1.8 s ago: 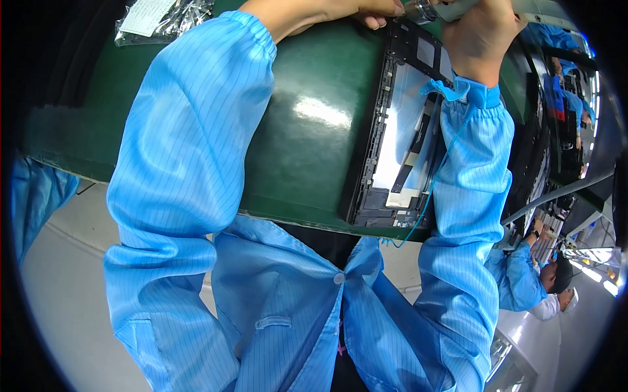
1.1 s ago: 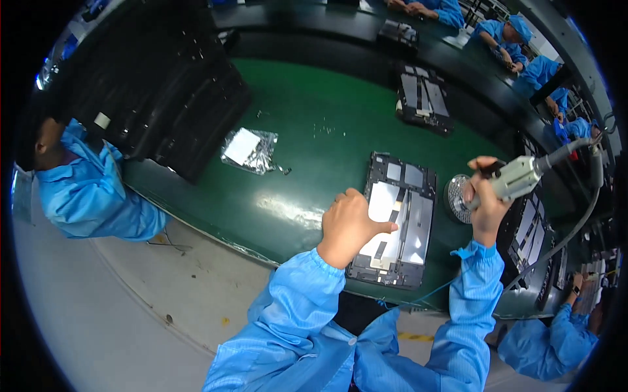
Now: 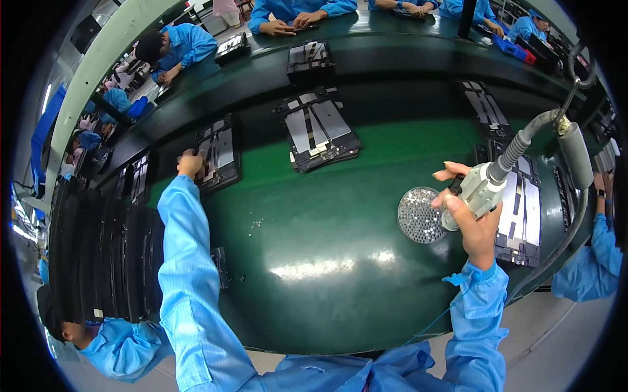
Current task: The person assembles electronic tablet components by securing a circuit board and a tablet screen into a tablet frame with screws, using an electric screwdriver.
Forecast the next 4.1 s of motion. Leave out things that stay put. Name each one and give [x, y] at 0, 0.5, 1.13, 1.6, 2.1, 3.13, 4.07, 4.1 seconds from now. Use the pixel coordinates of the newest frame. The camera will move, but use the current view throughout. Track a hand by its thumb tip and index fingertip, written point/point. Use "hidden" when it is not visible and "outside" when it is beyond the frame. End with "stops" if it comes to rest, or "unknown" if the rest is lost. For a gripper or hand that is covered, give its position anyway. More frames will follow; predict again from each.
black tablet frame with silver panels: [317, 129] [319, 127] [324, 117] [333, 258] [339, 294] [351, 278] stops
grey electric screwdriver: [478, 191] [471, 189] [458, 194] [481, 170] [474, 184] [472, 183] [461, 165] [460, 165]
left hand: [198, 149]/[191, 151] [309, 121]/[292, 125] [303, 98]/[295, 104] [301, 236]/[293, 223] [317, 292]/[287, 278] [285, 304]/[278, 294] [238, 275]/[234, 273] [238, 275]/[234, 273]
right hand: [447, 198]/[449, 163] [432, 194]/[441, 174] [432, 198]/[440, 189] [444, 179]/[444, 168] [437, 187]/[436, 175] [434, 187]/[433, 166] [425, 171]/[424, 159] [424, 171]/[424, 159]

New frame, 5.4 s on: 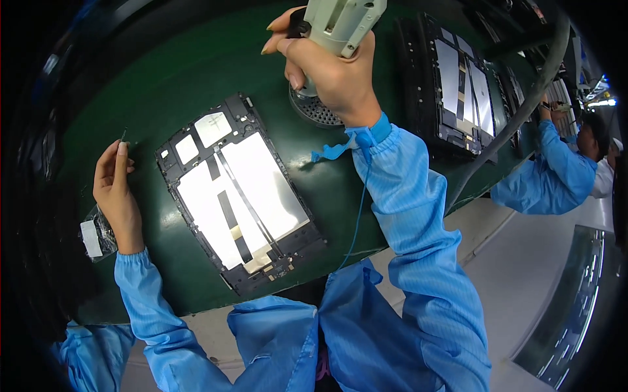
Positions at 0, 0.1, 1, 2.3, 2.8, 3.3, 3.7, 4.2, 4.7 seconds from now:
black tablet frame with silver panels: [238, 194] [238, 194] [238, 194] [238, 194] [238, 194] [238, 194] [229, 202] [213, 214] [213, 214]
grey electric screwdriver: [339, 24] [336, 28] [326, 32] [120, 83] [122, 90] [115, 94] [106, 92] [101, 96] [104, 90]
small black flex cable part: [124, 136] [124, 138] [76, 207] stops
left hand: [122, 151]/[120, 141] [122, 151]/[121, 142] [124, 151]/[123, 142] [165, 145]/[168, 136] [162, 145]/[167, 133] [153, 147]/[159, 140] [167, 159]/[146, 149] [165, 159]/[149, 157] [160, 158]/[149, 157]
right hand: [282, 46]/[269, 38] [279, 46]/[268, 42] [277, 50]/[265, 42] [96, 110]/[85, 100] [100, 111]/[95, 98] [97, 105]/[94, 99] [82, 95]/[76, 89] [79, 109]/[73, 100] [82, 107]/[74, 96]

